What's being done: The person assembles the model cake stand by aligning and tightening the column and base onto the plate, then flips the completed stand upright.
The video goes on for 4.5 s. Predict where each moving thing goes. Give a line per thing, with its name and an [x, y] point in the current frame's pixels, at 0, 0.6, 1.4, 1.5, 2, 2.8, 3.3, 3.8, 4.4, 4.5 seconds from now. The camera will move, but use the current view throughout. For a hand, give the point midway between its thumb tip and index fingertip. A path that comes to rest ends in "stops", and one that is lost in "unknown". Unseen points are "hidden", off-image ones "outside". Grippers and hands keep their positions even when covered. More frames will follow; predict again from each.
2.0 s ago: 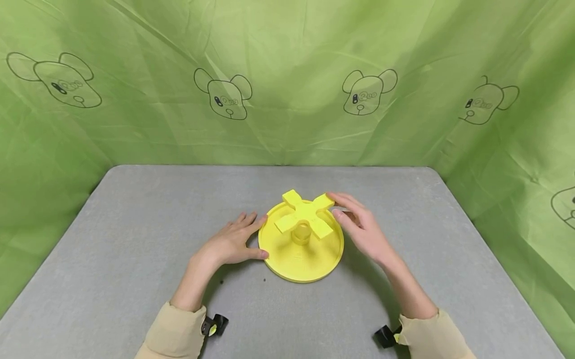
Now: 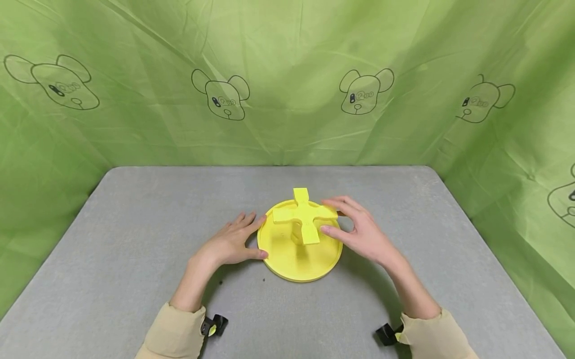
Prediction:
right hand: [320, 218] [320, 231] [323, 213] [323, 215] [321, 231] [323, 210] [322, 226] [318, 238] [324, 222] [322, 227]

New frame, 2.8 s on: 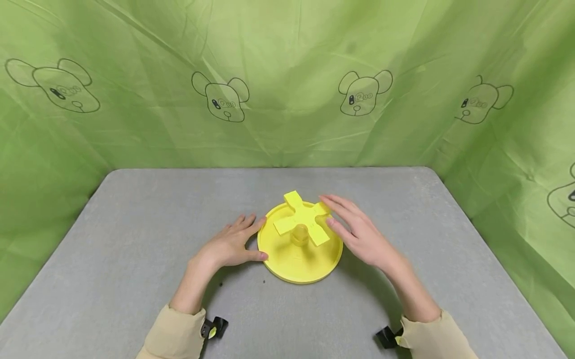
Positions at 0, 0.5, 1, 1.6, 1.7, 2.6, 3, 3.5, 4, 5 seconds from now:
right hand: [322, 210] [321, 226] [317, 238] [323, 223] [321, 228] [318, 239] [317, 238] [322, 235] [325, 237] [333, 233]

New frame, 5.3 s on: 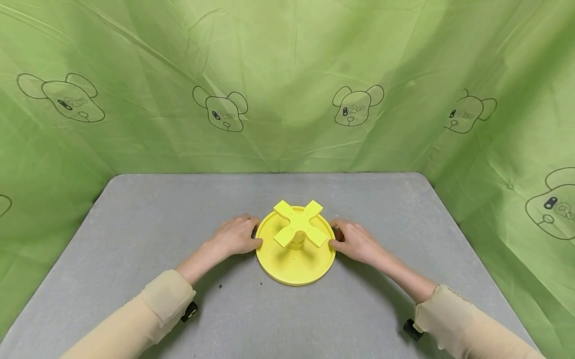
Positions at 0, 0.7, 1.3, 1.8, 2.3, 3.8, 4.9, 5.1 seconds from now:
yellow cross-shaped stand base: [299, 221] [298, 213] [300, 195] [299, 187] [301, 194] [306, 236] [300, 237] [298, 236]
round yellow cake stand plate with column: [296, 245] [297, 239] [299, 224] [299, 207] [300, 194] [305, 187] [302, 200] [300, 200]
left hand: [257, 239] [255, 234] [258, 214] [258, 195] [261, 179] [264, 187] [260, 205] [260, 206]
right hand: [330, 237] [332, 230] [335, 213] [336, 197] [334, 184] [341, 191] [336, 204] [334, 205]

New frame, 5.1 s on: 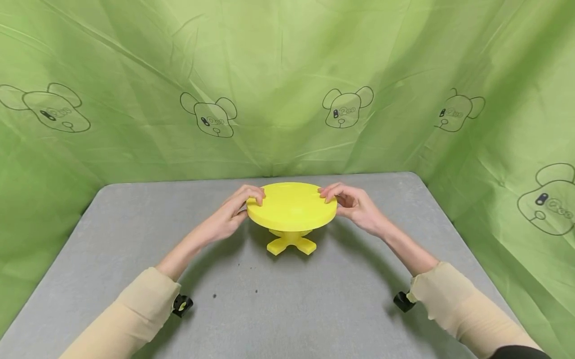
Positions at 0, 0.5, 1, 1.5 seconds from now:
round yellow cake stand plate with column: [292, 204] [291, 205] [291, 211] [291, 220]
right hand: [327, 208] [326, 210] [326, 216] [326, 222]

